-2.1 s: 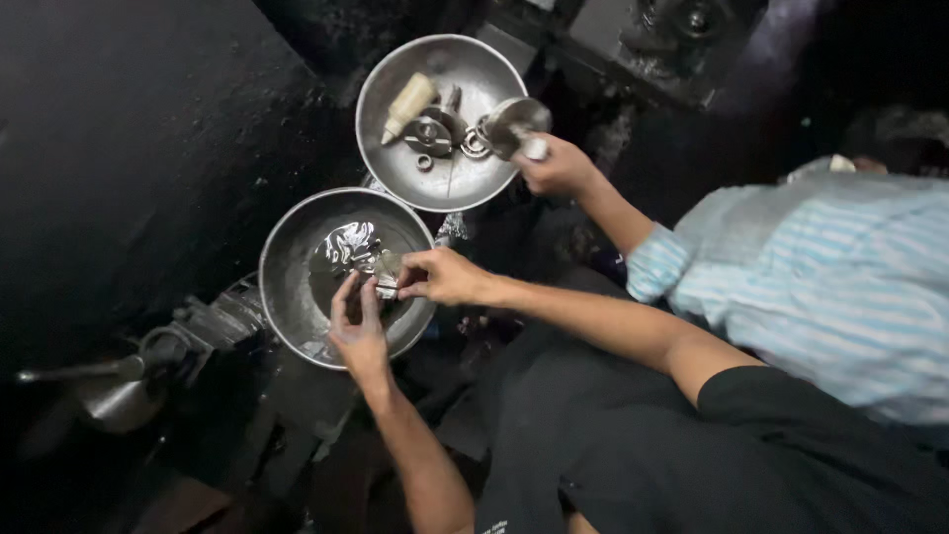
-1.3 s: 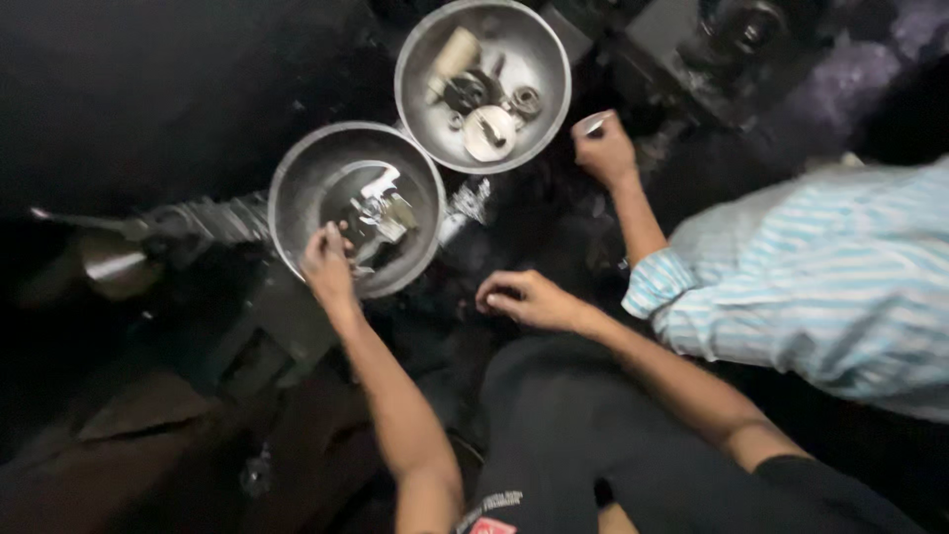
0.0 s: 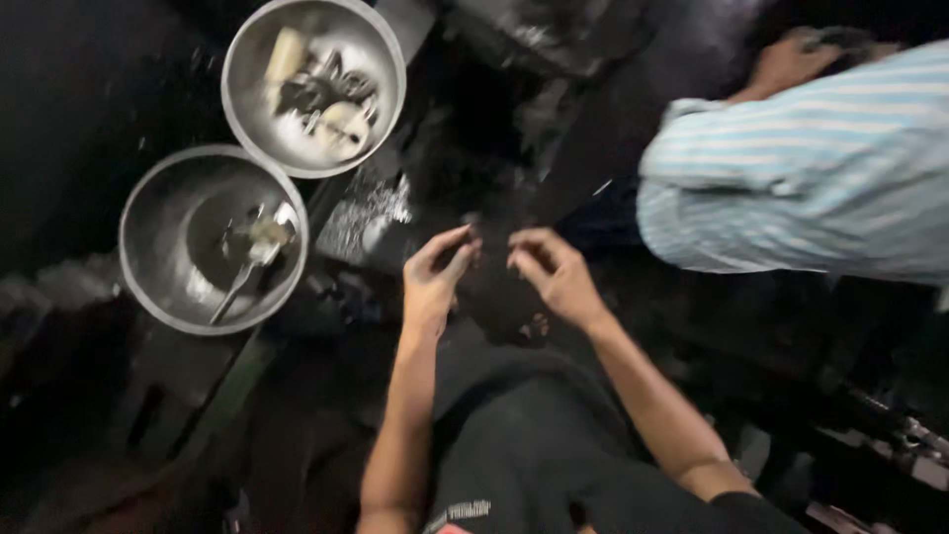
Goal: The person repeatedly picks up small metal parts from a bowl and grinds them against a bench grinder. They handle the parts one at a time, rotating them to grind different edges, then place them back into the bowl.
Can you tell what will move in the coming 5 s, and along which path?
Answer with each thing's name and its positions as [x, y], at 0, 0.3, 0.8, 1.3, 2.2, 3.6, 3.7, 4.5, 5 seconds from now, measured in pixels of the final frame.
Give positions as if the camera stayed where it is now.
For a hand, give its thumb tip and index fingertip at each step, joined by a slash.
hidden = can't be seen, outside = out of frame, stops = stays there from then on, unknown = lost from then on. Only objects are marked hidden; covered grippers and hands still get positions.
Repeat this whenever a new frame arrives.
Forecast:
small metal engine valve: [473, 234] [489, 249] [583, 220] [603, 195] [593, 170] [587, 176] [591, 174] [594, 168] [596, 182]
left hand: [470, 250]/[469, 228] [492, 261]/[486, 230] [566, 224]/[566, 208] [580, 210]/[580, 200] [571, 188]/[577, 181] [563, 192]/[569, 184] [567, 190]/[574, 181] [569, 187]/[575, 180] [574, 204]/[575, 194]
right hand: [517, 256]/[513, 240] [510, 245]/[513, 224] [598, 228]/[596, 216] [626, 195]/[633, 173] [617, 153]/[626, 141] [613, 169]/[616, 164] [617, 164]/[619, 157] [617, 165]/[622, 160] [616, 179]/[622, 169]

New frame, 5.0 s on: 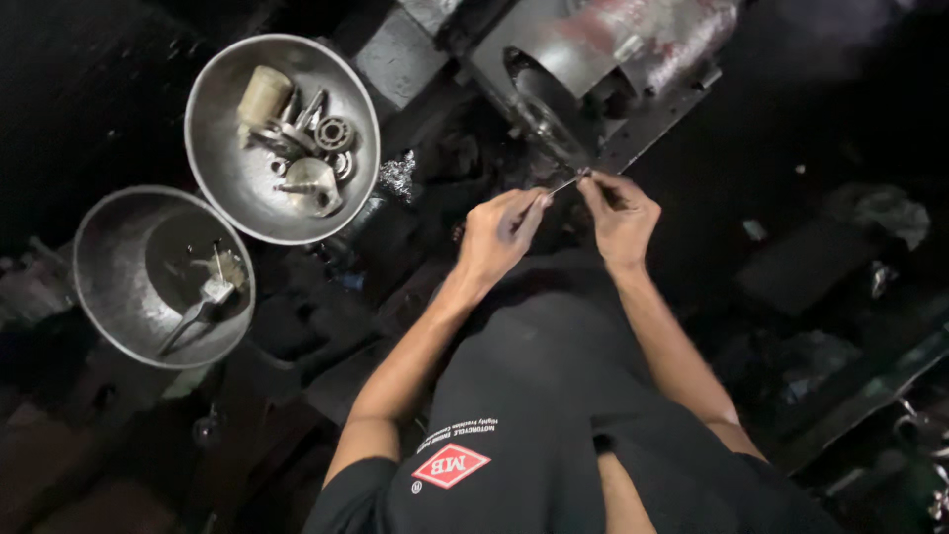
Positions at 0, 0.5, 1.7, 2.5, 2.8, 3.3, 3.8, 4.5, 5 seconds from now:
small metal engine valve: [565, 184] [577, 168] [573, 165] [577, 167] [574, 168] [575, 165] [581, 175] [572, 168] [573, 169]
left hand: [542, 203]/[544, 194] [547, 181]/[563, 177] [549, 173]/[559, 170] [549, 184]/[562, 177] [552, 185]/[561, 175] [551, 178]/[564, 172] [558, 190]/[565, 186] [545, 177]/[561, 174] [548, 178]/[564, 173]
right hand: [586, 183]/[592, 174] [596, 156]/[600, 149] [594, 166]/[601, 159] [597, 158]/[600, 149] [599, 159]/[602, 153] [598, 161]/[599, 159] [599, 171]/[603, 165] [595, 158]/[599, 148] [594, 164]/[598, 161]

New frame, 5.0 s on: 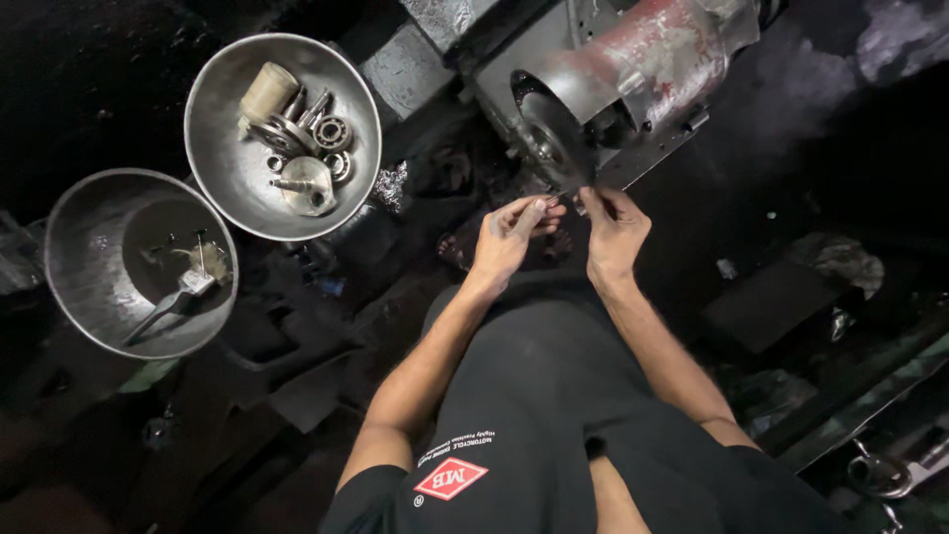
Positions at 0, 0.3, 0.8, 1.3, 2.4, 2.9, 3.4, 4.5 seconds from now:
small metal engine valve: [564, 194] [569, 191] [576, 196] [572, 195] [566, 192] [592, 205] [573, 195] [583, 189]
left hand: [539, 201]/[554, 198] [543, 195]/[558, 196] [554, 204]/[566, 197] [541, 201]/[559, 203] [544, 199]/[557, 196] [565, 221]/[567, 208] [545, 205]/[561, 202] [557, 200]/[570, 194]
right hand: [584, 191]/[587, 188] [588, 192]/[591, 190] [594, 197]/[597, 192] [594, 188]/[598, 180] [589, 188]/[589, 187] [609, 208]/[615, 199] [596, 182]/[599, 172] [604, 187]/[605, 184]

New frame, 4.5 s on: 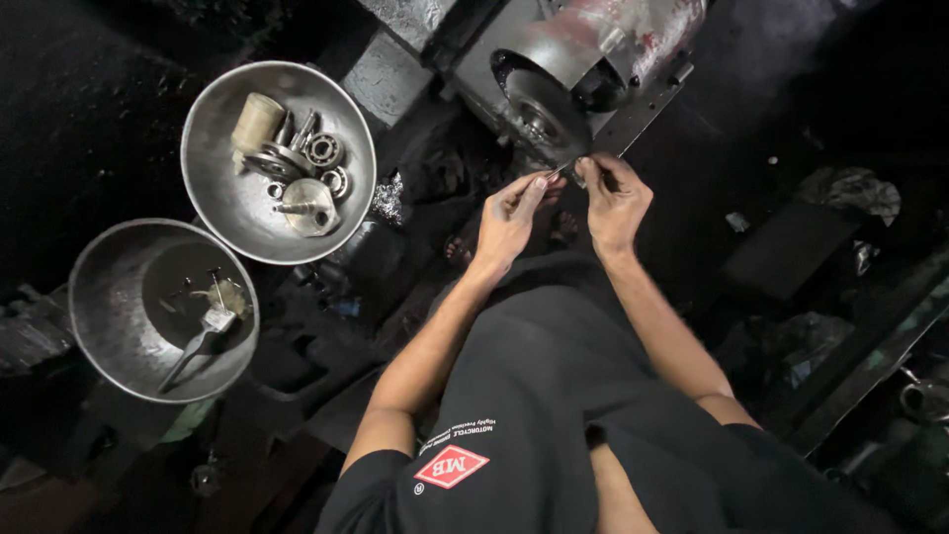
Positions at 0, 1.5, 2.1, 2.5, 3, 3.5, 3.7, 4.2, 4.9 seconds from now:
small metal engine valve: [565, 168] [575, 168] [578, 171] [580, 175] [572, 169] [570, 169] [567, 170] [588, 176] [575, 165]
left hand: [540, 183]/[553, 175] [554, 182]/[570, 172] [560, 179]/[572, 177] [558, 190]/[565, 183] [543, 184]/[559, 175] [549, 178]/[566, 175] [542, 177]/[555, 178] [567, 182]/[586, 180] [555, 178]/[571, 169]
right hand: [586, 163]/[587, 159] [601, 159]/[603, 157] [603, 167]/[604, 163] [598, 177]/[602, 169] [589, 156]/[589, 153] [592, 161]/[591, 159] [585, 171]/[582, 166] [610, 162]/[611, 160] [602, 157]/[602, 155]

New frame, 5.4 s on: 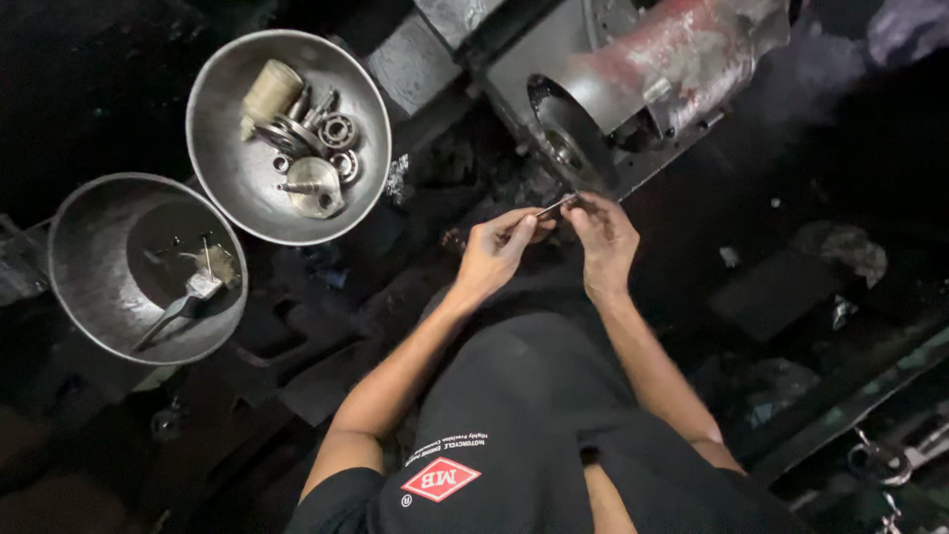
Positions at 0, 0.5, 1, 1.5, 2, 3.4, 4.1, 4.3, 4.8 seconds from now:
small metal engine valve: [555, 206] [574, 201] [569, 195] [577, 202] [568, 203] [568, 202] [560, 192] [559, 189] [545, 212]
left hand: [534, 217]/[547, 210] [544, 212]/[564, 212] [544, 211]/[562, 203] [560, 213]/[575, 208] [543, 207]/[562, 213] [547, 221]/[552, 207] [535, 202]/[553, 198] [535, 200]/[553, 195] [518, 231]/[523, 221]
right hand: [579, 213]/[583, 201] [596, 193]/[599, 188] [594, 193]/[597, 190] [597, 201]/[596, 197] [592, 199]/[596, 194] [589, 202]/[590, 196] [583, 186]/[584, 181] [580, 185]/[582, 181] [565, 216]/[568, 207]

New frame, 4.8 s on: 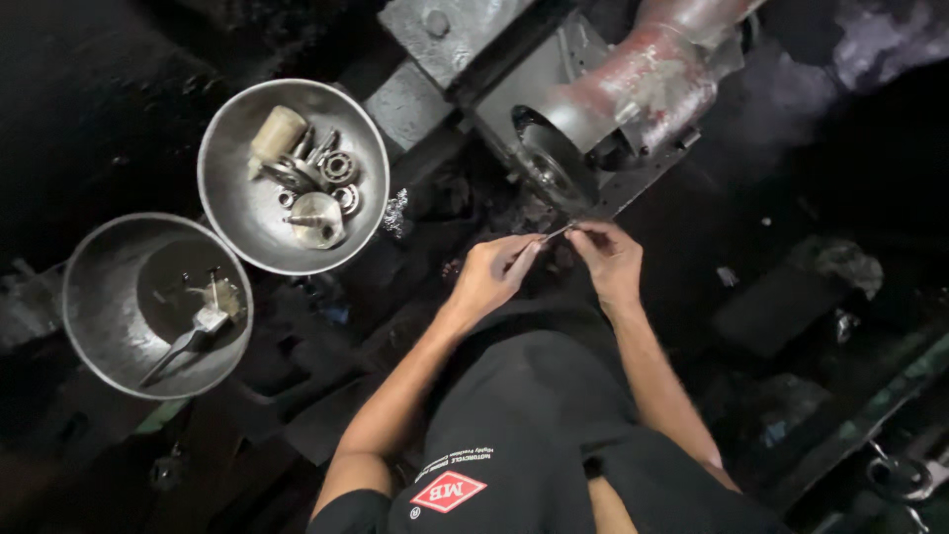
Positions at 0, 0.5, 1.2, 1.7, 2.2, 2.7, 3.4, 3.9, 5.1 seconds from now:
small metal engine valve: [558, 231] [570, 220] [573, 213] [574, 230] [577, 215] [575, 214] stops
left hand: [533, 250]/[536, 241] [544, 225]/[562, 224] [550, 220]/[567, 218] [558, 242]/[570, 239] [554, 223]/[572, 218] [557, 221]/[574, 218] [550, 222]/[564, 218] stops
right hand: [576, 234]/[579, 226] [587, 211]/[590, 205] [591, 212]/[592, 209] [596, 228]/[597, 222] [598, 206]/[600, 203] [594, 211]/[593, 209] [594, 206]/[599, 202] [592, 206]/[595, 205] [587, 204]/[612, 207]

